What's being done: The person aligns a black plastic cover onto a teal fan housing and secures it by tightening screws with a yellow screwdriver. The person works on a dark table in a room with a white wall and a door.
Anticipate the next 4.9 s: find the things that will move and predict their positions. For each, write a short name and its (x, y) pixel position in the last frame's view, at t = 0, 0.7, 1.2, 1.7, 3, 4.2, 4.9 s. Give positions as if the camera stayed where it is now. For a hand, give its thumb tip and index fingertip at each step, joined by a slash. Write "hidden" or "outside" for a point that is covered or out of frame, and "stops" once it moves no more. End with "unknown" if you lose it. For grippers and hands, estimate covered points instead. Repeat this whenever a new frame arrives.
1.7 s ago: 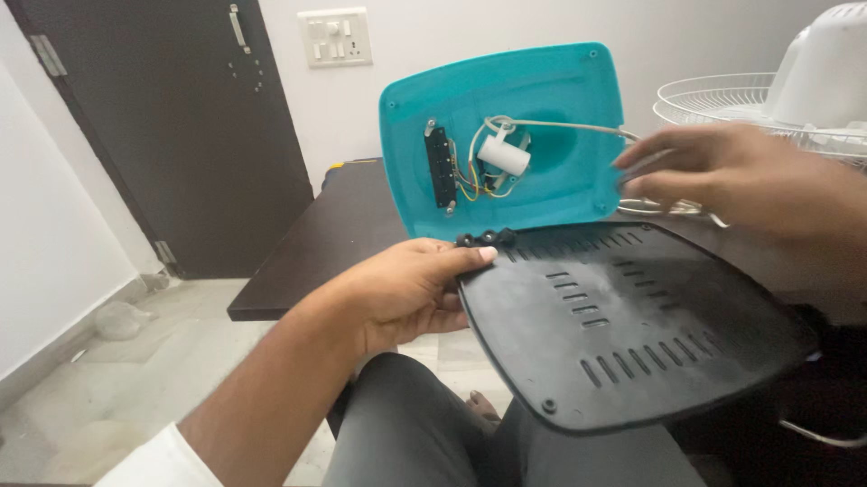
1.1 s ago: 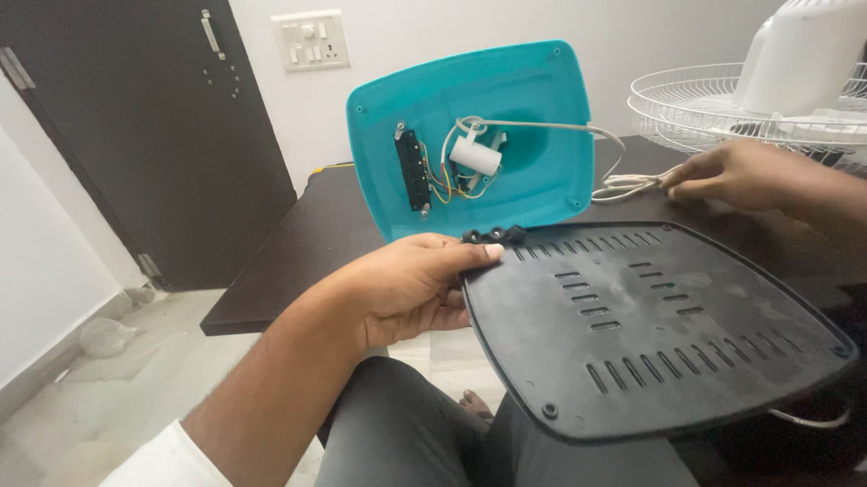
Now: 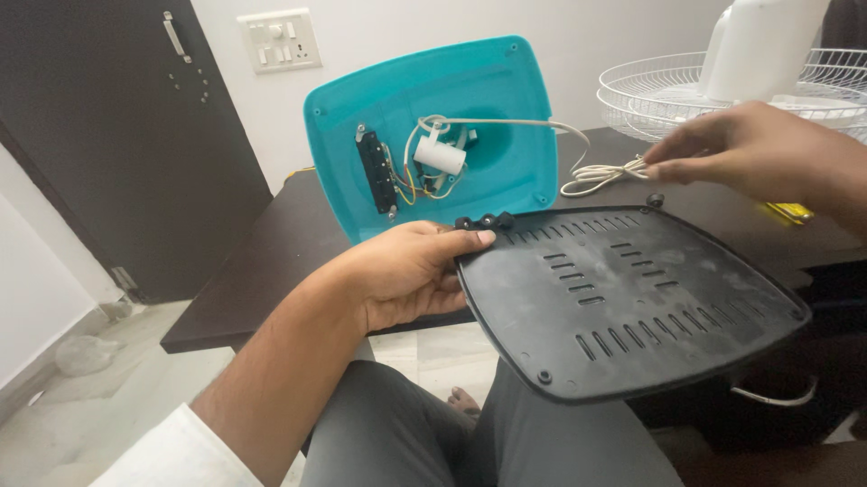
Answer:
black rubber foot with screw: (505, 221) (517, 226) (662, 164) (685, 201) stops
black rubber foot with screw: (486, 222) (497, 225) (503, 223) (508, 224) (618, 168) (698, 206) (698, 206)
black rubber foot with screw: (463, 223) (472, 227) (472, 223) (477, 224) (473, 222) (476, 220) (486, 218)
right hand: (652, 181)/(661, 168) (522, 237)/(513, 222) (674, 174)/(673, 161) (697, 205)/(693, 198) (626, 175)/(630, 164) (610, 185)/(620, 165) (491, 221)/(491, 205)

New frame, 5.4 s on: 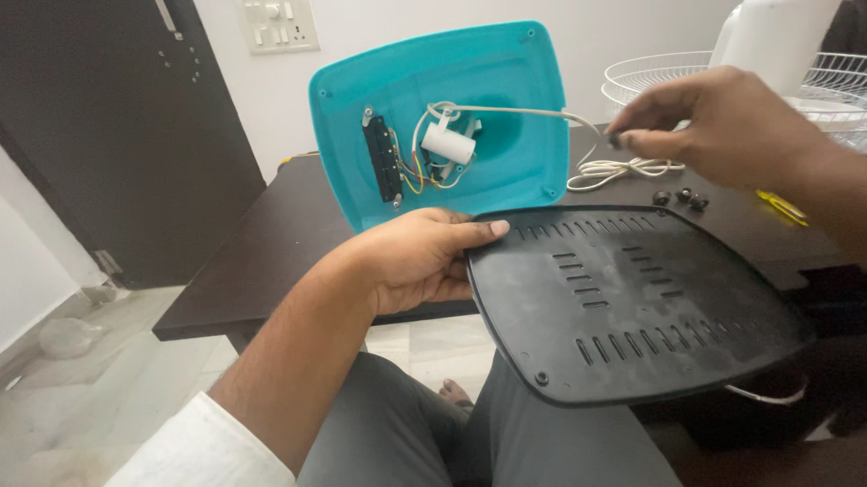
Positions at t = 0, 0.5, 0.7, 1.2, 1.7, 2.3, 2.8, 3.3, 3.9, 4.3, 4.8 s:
black plastic vented cover: (631, 303) (632, 309) (631, 309) (644, 260) (529, 123) (639, 243) (554, 325) (487, 182) (471, 167) (450, 154) (463, 140)
black rubber foot with screw: (615, 139) (645, 199) (641, 194) (647, 200) (656, 207) stops
left hand: (499, 222)/(508, 250) (502, 228)/(509, 256) (500, 228)/(509, 252) (483, 195)/(503, 197) (418, 64)/(420, 21) (612, 289)/(623, 173) (462, 202)/(452, 176) (382, 183)/(360, 143) (355, 165)/(338, 128) (336, 166)/(316, 137) (341, 164)/(333, 144)
right hand: (630, 147)/(622, 136) (646, 194)/(644, 186) (643, 194)/(639, 182) (725, 128)/(721, 160) (807, 130)/(680, 225) (714, 184)/(708, 205) (602, 261)/(577, 244) (555, 222)/(584, 159) (589, 135)/(596, 76) (553, 113)/(568, 68) (608, 46)/outside

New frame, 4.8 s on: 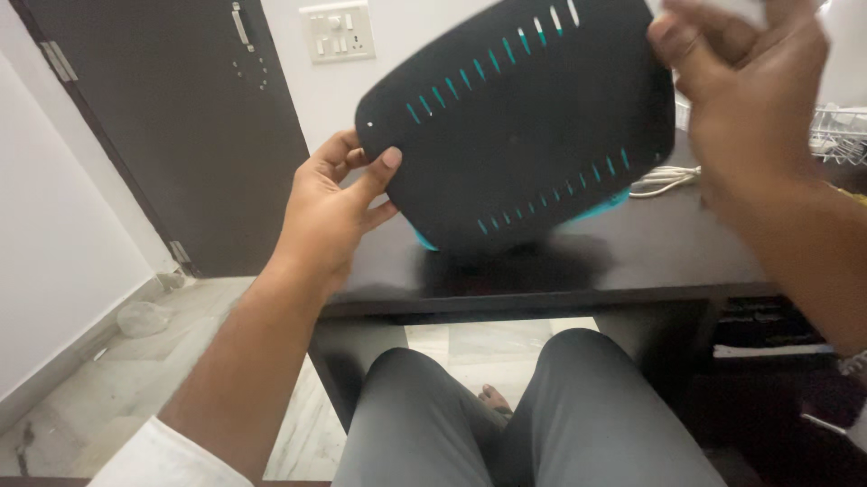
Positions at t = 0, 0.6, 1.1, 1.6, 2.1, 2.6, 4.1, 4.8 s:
black plastic vented cover: (515, 133) (403, 65) (468, 125) (515, 129) (513, 142) (507, 148) (495, 156) (462, 115)
left hand: (398, 153)/(389, 136) (456, 198)/(439, 172) (371, 161)/(339, 130) (405, 178)/(395, 174) (403, 174)/(387, 163) (400, 174)/(388, 161) (384, 177)/(375, 168) outside
right hand: (668, 38)/outside (523, 154)/(556, 126) (604, 89)/(595, 73) (620, 100)/(654, 18) (599, 121)/(641, 56) (601, 116)/(631, 57) (607, 135)/(630, 77) (620, 106)/outside

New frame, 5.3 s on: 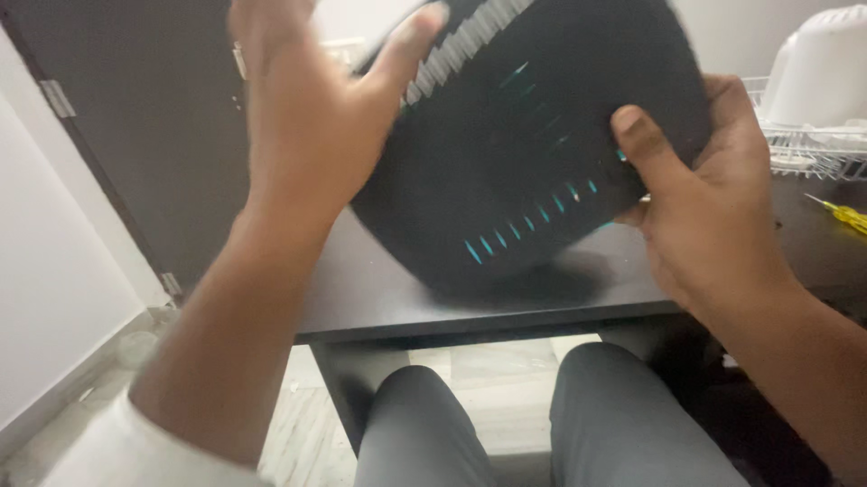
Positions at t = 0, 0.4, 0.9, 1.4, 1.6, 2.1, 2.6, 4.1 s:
black plastic vented cover: (528, 142) (505, 166) (488, 171) (492, 164) (496, 166) (489, 175) (501, 168) (491, 155)
left hand: (440, 19)/outside (407, 182)/(388, 155) (407, 181)/(364, 171) (407, 178)/(385, 163) (398, 176)/(383, 163) (381, 173)/(379, 166) (393, 175)/(387, 170) (384, 171)/(376, 169)
right hand: (631, 112)/(653, 85) (609, 168)/(627, 125) (596, 141)/(605, 117) (598, 135)/(610, 105) (600, 133)/(611, 99) (606, 140)/(611, 120) (614, 125)/(617, 102) (600, 72)/(597, 67)

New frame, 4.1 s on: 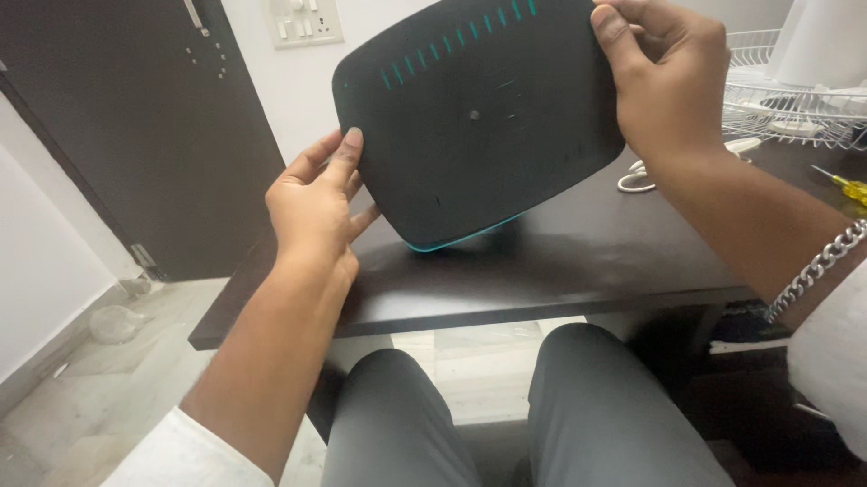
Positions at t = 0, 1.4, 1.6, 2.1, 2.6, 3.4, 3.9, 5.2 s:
black plastic vented cover: (474, 115) (480, 130) (489, 129) (490, 137) (488, 137) stops
white power cord: (639, 176) (639, 176) (639, 176) (639, 176) (639, 176) (639, 176) (689, 175) (694, 196)
left hand: (354, 136)/(347, 134) (395, 154)/(336, 68) (394, 152)/(341, 73) (412, 98)/(354, 53) (413, 102)/(365, 51) (400, 92)/(353, 52) (397, 96)/(350, 54) (396, 93)/(349, 60)
right hand: (599, 13)/(596, 8) (601, 66)/(605, 8) (607, 65)/outside (614, 68)/(609, 41) (604, 85)/(623, 17) (645, 123)/(616, 60) (655, 110)/(644, 104) (612, 61)/(613, 27)

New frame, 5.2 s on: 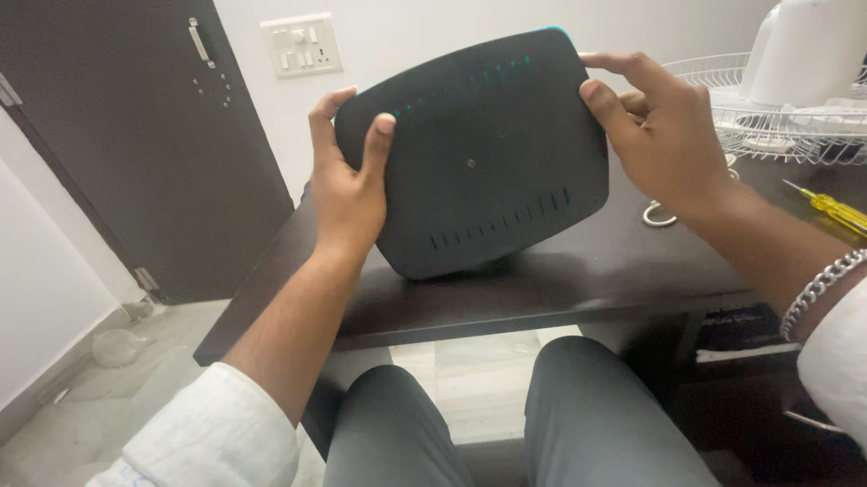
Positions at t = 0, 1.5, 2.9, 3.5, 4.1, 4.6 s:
white power cord: (664, 210) (714, 172) stops
left hand: (391, 122)/(348, 93) (428, 278)/(328, 149) (411, 254)/(321, 117) (405, 234)/(339, 124) (397, 233)/(337, 131) (385, 216)/(340, 135)
right hand: (585, 91)/(585, 61) (591, 94)/(587, 65) (589, 102)/(583, 70) (588, 102)/(580, 68) (580, 112)/(594, 67) (586, 99)/(583, 102)

